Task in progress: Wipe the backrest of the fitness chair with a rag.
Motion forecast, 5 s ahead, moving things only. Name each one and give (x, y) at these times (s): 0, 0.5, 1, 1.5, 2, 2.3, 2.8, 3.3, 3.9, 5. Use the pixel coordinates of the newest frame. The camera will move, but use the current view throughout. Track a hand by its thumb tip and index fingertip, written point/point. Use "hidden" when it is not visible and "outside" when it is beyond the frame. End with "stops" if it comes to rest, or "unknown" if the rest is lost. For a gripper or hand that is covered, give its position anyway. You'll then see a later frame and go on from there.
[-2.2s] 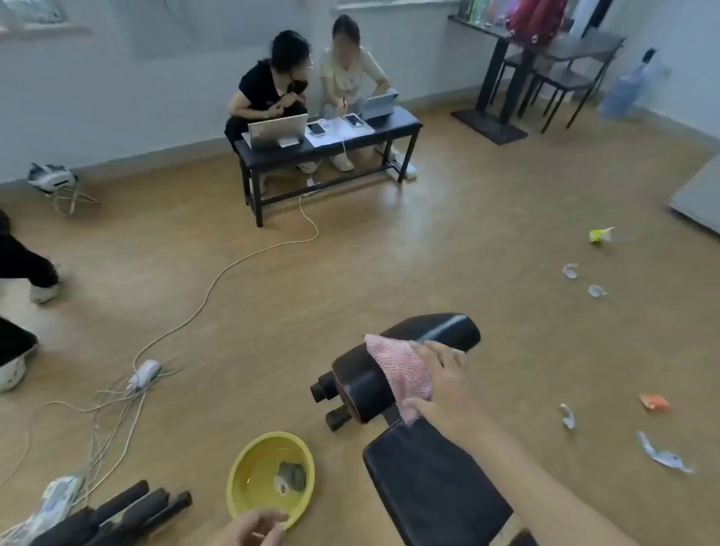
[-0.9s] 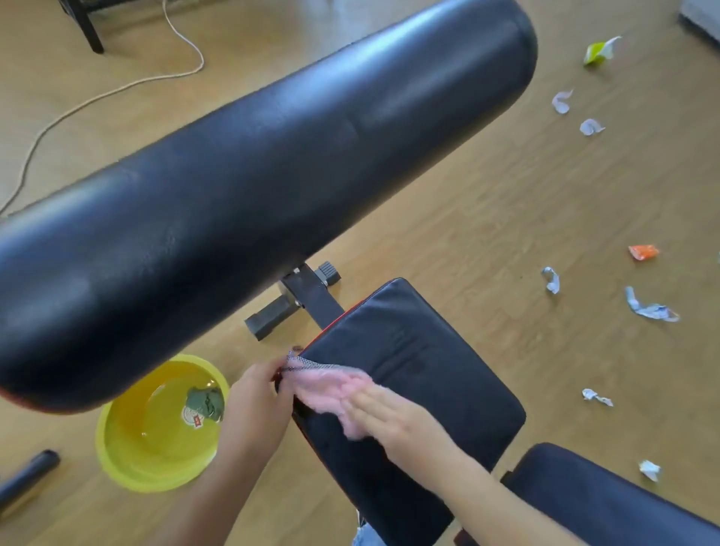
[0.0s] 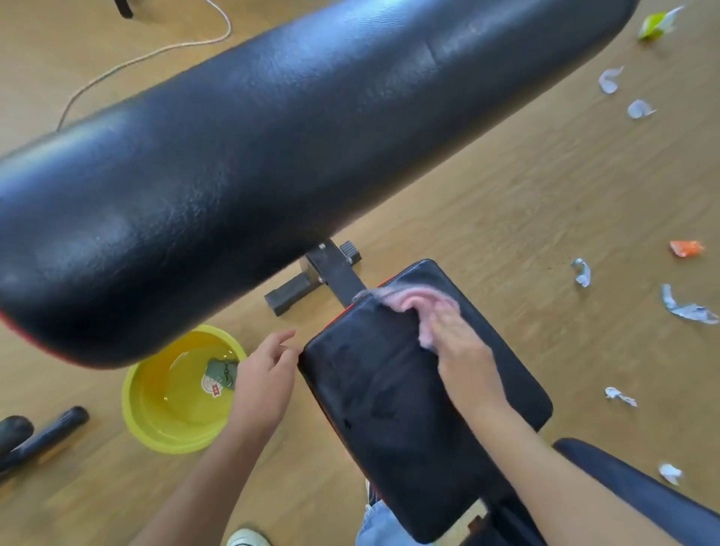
pink rag: (421, 306) (485, 302) (511, 327) (533, 370) (523, 412) (389, 514) (286, 354) (382, 268) (505, 351) (410, 529)
left hand: (291, 344)/(300, 330) (294, 348)/(314, 337) (306, 362)/(333, 363) (330, 396)/(314, 343) (324, 396)/(313, 340) (317, 391)/(307, 341) (249, 368)/(258, 341) (332, 350)/(344, 331) (358, 345)/(356, 313) (340, 367)/(348, 319)
right hand: (438, 342)/(426, 320) (460, 344)/(453, 334) (498, 371)/(496, 347) (532, 400)/(518, 368) (491, 462)/(463, 457) (446, 542)/(443, 544) (321, 354)/(295, 350) (413, 270)/(409, 276) (515, 352)/(528, 377) (408, 541)/outside

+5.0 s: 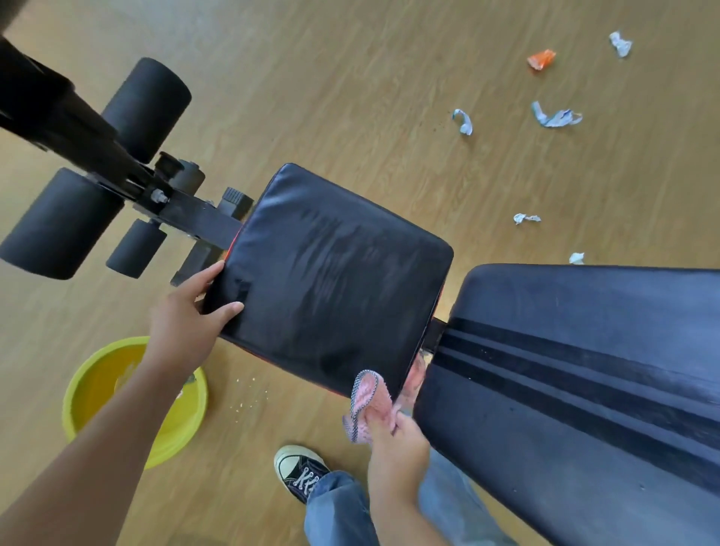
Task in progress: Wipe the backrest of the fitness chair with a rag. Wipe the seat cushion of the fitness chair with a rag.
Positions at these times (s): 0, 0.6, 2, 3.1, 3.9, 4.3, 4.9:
pink rag: (370, 403) (250, 323) outside outside outside outside outside
left hand: (243, 308)/(226, 259) (212, 324)/(210, 296) outside outside outside outside outside
right hand: (373, 412)/(377, 438) (245, 329)/(229, 339) outside outside outside outside outside

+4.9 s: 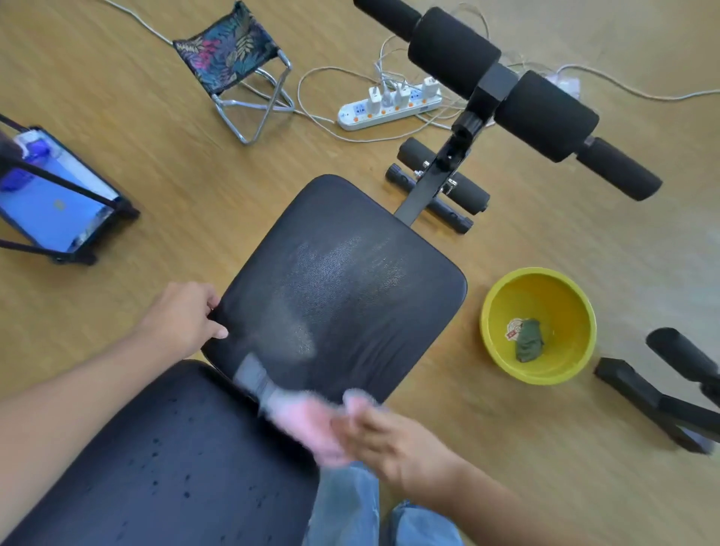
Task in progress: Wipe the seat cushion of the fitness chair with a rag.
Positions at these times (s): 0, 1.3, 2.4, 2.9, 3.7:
pink rag: (308, 420) (262, 228) (454, 295) (355, 411) (417, 325)
left hand: (225, 332)/(215, 312) (195, 279)/(196, 270) (267, 280)/(251, 264) stops
right hand: (354, 426)/(345, 405) (281, 211)/(276, 212) (447, 296)/(464, 337) (358, 412)/(365, 458) (429, 319)/(438, 341)

